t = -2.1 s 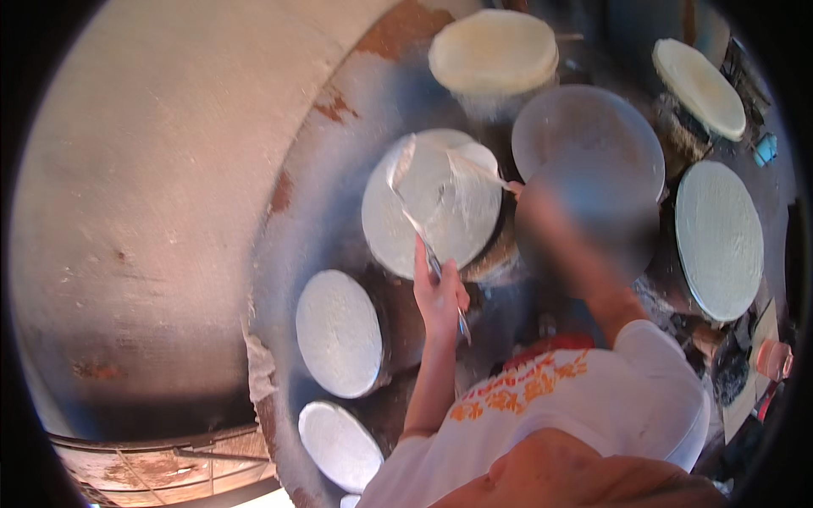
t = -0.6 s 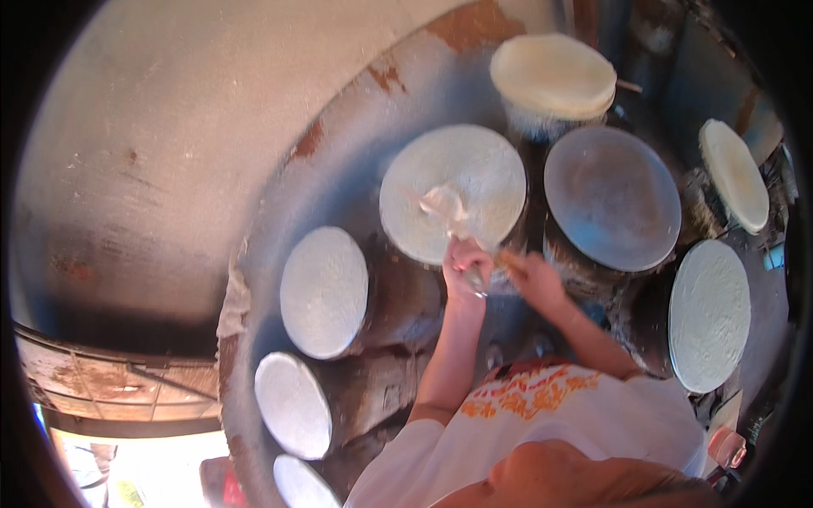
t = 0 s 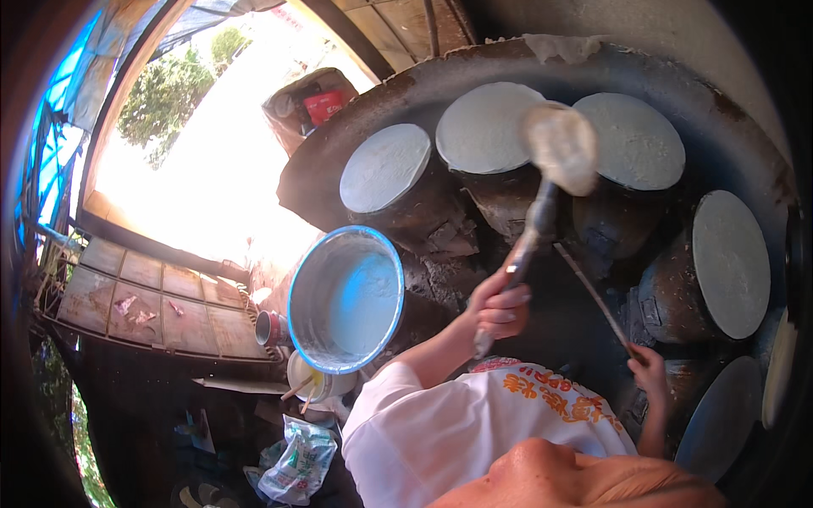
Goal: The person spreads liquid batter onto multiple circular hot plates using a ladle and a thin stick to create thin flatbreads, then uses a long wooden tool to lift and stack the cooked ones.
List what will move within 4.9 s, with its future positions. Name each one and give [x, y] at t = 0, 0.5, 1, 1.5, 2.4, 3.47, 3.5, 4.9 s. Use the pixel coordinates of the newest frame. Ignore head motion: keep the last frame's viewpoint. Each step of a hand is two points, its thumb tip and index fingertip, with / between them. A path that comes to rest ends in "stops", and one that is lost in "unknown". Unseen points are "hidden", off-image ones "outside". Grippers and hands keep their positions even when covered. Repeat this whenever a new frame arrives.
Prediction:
metal ladle: [542, 210] [375, 287] [410, 273] [307, 246] [494, 246] [726, 446] [725, 447] [758, 370]
long flat wooden spreading stick: [597, 300] [402, 252] [415, 274] [366, 244] [573, 316] [687, 460] [688, 463] [725, 446]
left hand: [500, 266]/[490, 302] [378, 285]/[378, 282] [412, 275]/[412, 272] [308, 259]/[311, 278] [462, 262]/[479, 262] [715, 423]/[725, 437] [714, 425]/[723, 439] [735, 363]/[750, 361]
right hand: [630, 366]/[630, 349] [421, 263]/[420, 261] [433, 286]/[428, 276] [389, 259]/[385, 247] [536, 388]/[554, 365] [666, 443]/[674, 455] [668, 446]/[676, 458] [694, 454]/[706, 450]

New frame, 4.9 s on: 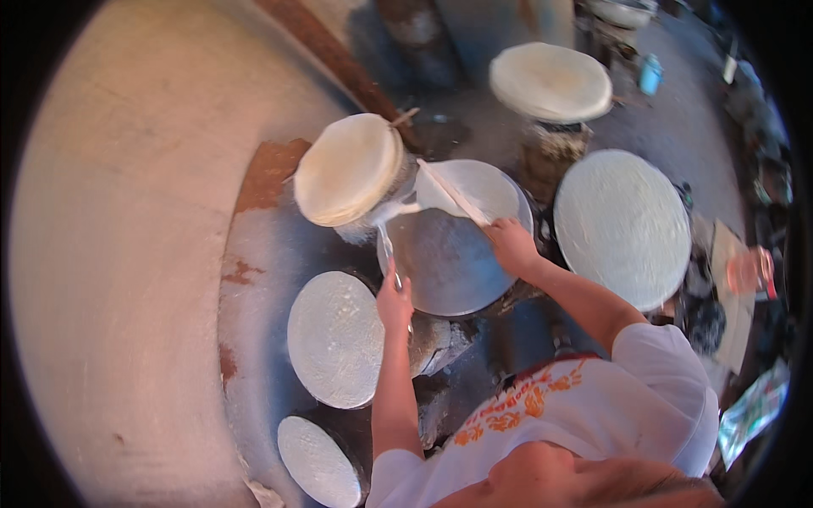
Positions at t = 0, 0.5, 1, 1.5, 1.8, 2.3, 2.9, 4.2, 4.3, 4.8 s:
metal ladle: [386, 239] [397, 272] [418, 308] [448, 302] [450, 332] [434, 323] [389, 352] [418, 342] [420, 335] [461, 277]
long flat wooden spreading stick: [462, 203] [476, 182] [451, 235] [438, 190] [451, 239] [456, 244] [455, 313] [508, 296] [519, 339] [519, 229]
left hand: [407, 280]/[391, 259] [428, 310]/[406, 293] [452, 353]/[427, 335] [479, 362]/[455, 342] [485, 386]/[459, 368] [464, 360]/[435, 345] [414, 368]/[389, 343] [439, 358]/[417, 326] [442, 349]/[419, 317] [473, 304]/[447, 278]
right hand: [500, 236]/[485, 224] [524, 205]/[505, 198] [499, 222]/[486, 223] [484, 189]/[470, 188] [510, 208]/[493, 209] [515, 214]/[498, 214] [483, 328]/[476, 310] [518, 305]/[511, 295] [535, 340]/[526, 332] [562, 257]/[550, 248]

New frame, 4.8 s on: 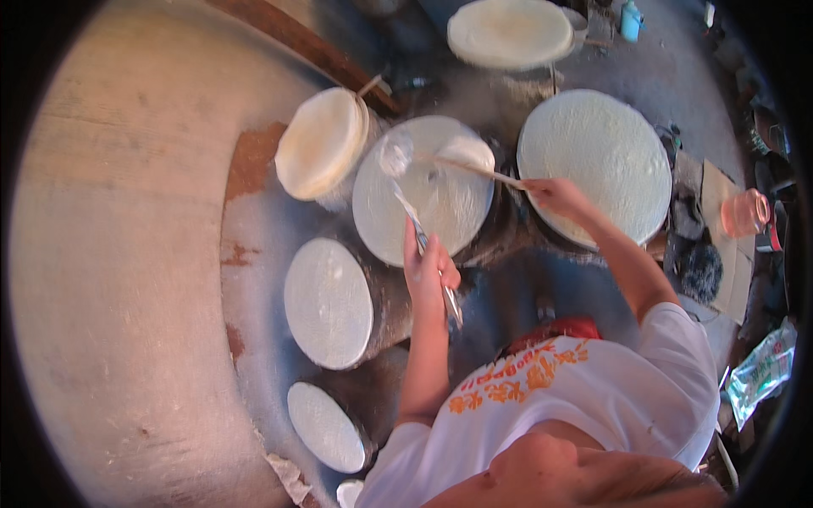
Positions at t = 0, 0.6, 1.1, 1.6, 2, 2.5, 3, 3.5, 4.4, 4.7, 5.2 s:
metal ladle: [414, 221] [394, 189] [429, 224] [389, 276] outside [556, 496] outside stops
long flat wooden spreading stick: [489, 174] [486, 143] [472, 212] [465, 229] [487, 444] outside outside outside [318, 500] [327, 488] outside
thin round flatbread: outside outside outside outside outside outside outside outside outside [381, 505] outside
thin round flatbread: [349, 494] [349, 494] [349, 494] [349, 494] [349, 494] [349, 494] [349, 494] [349, 494] [349, 494] [349, 494] outside
left hand: [437, 248]/[413, 226] [390, 194]/[389, 185] [439, 220]/[441, 231] [393, 291]/[411, 310] outside [547, 505]/[542, 503] outside outside outside [422, 499]/[418, 500] outside
right hand: [536, 198]/[523, 190] [528, 168]/[515, 160] [509, 245]/[502, 238] [523, 226]/[507, 218] [528, 399]/[511, 404] outside outside outside [357, 492]/[353, 487] [349, 468]/[342, 462] [336, 488]/[333, 487]

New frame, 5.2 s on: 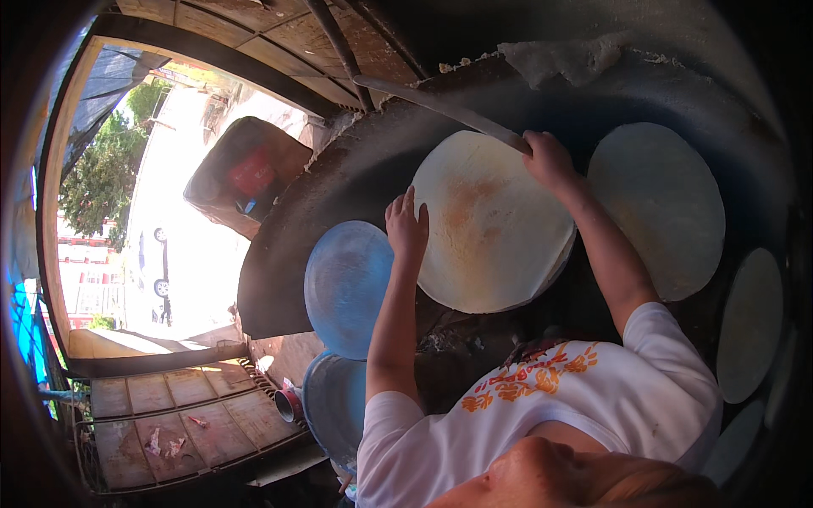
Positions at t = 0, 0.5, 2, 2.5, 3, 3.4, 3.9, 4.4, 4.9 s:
metal ladle: [396, 375] [396, 375] [396, 375] [396, 375] [417, 383] [431, 389] [419, 401] [433, 380] [282, 435]
long flat wooden spreading stick: [457, 114] [387, 329] hidden [763, 392] [696, 296] [421, 381] [420, 381] [447, 397] [328, 455]
thin round flatbread: [490, 221] [430, 273] hidden hidden hidden hidden hidden hidden hidden
thin round flatbread: [495, 229] [439, 282] hidden hidden hidden hidden hidden hidden hidden
left hand: [423, 205]/[413, 188] [353, 257]/[351, 247] unknown
right hand: [526, 153]/[528, 148] [479, 286]/[477, 282] unknown

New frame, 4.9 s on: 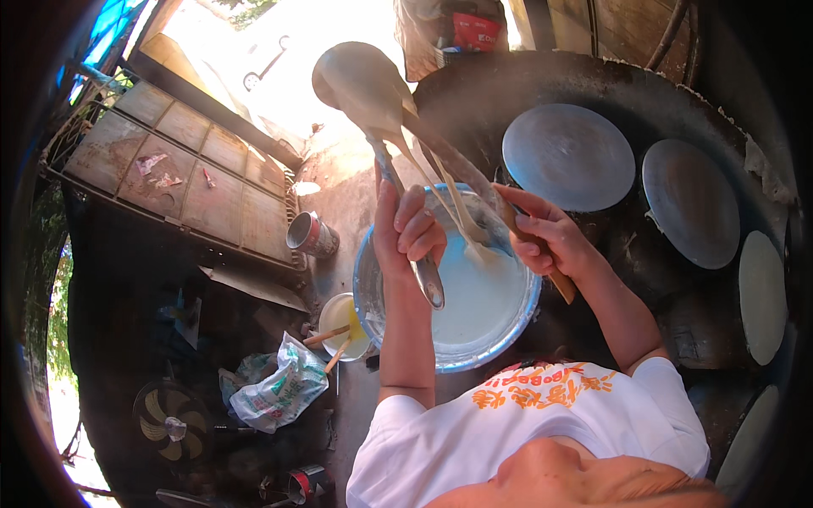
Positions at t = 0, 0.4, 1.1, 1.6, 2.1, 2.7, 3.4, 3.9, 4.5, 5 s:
metal ladle: [387, 171] [429, 242] [705, 199] [744, 219] [729, 181] [697, 154] [691, 157] [708, 181] [688, 184] [678, 191]
long flat wooden spreading stick: [489, 197] [510, 265] [654, 206] [705, 267] [721, 216] [708, 213] [705, 193] [718, 194] [695, 168] [682, 198]
left hand: [385, 181]/[394, 208] [423, 250]/[417, 274] [643, 171]/[627, 188] [708, 207]/[703, 211] [699, 166]/[701, 168] [669, 151]/[666, 156] [649, 161]/[647, 172] [670, 190]/[673, 206] [660, 200]/[657, 185] [656, 212]/[653, 195]
right hand: [522, 217]/[496, 189] [534, 288]/[520, 273] [632, 270]/[649, 249] [682, 288]/[691, 281] [704, 247]/[710, 239] [697, 242]/[702, 232] [703, 230]/[703, 219] [726, 230]/[722, 224] [712, 207]/[709, 198] [708, 233]/[702, 224]

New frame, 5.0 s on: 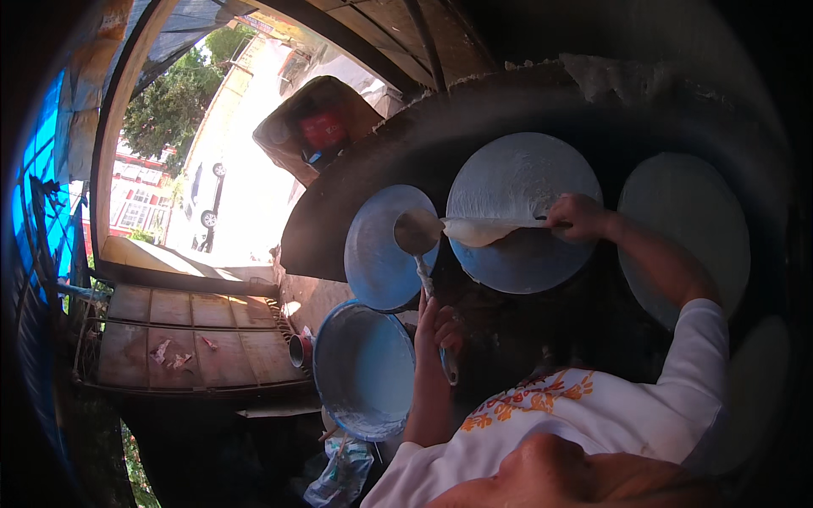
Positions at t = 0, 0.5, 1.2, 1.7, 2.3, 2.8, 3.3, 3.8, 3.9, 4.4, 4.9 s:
metal ladle: [427, 282] [452, 289] [382, 321] [405, 310] [472, 271] [470, 263] [465, 299] [379, 261] [382, 261] [376, 248] [359, 250]
long flat wooden spreading stick: [506, 224] [546, 214] [498, 298] [545, 314] [552, 274] [565, 279] [503, 290] [457, 282] [432, 273] [431, 300] [453, 257]
left hand: [428, 303]/[427, 282] [453, 299]/[453, 298] [384, 325]/[377, 341] [404, 322]/[408, 315] [467, 276]/[472, 279] [472, 258]/[461, 270] [469, 294]/[455, 315] [371, 268]/[368, 285] [377, 257]/[374, 272] [377, 252]/[373, 269] [360, 251]/[358, 269]
right hand: [563, 234]/[549, 231] [603, 243]/[590, 231] [494, 320]/[499, 313] [544, 344]/[549, 331] [570, 313]/[577, 297] [584, 316]/[586, 304] [512, 333]/[520, 317] [468, 327]/[476, 311] [450, 312]/[451, 296] [471, 361]/[463, 344] [457, 288]/[460, 267]

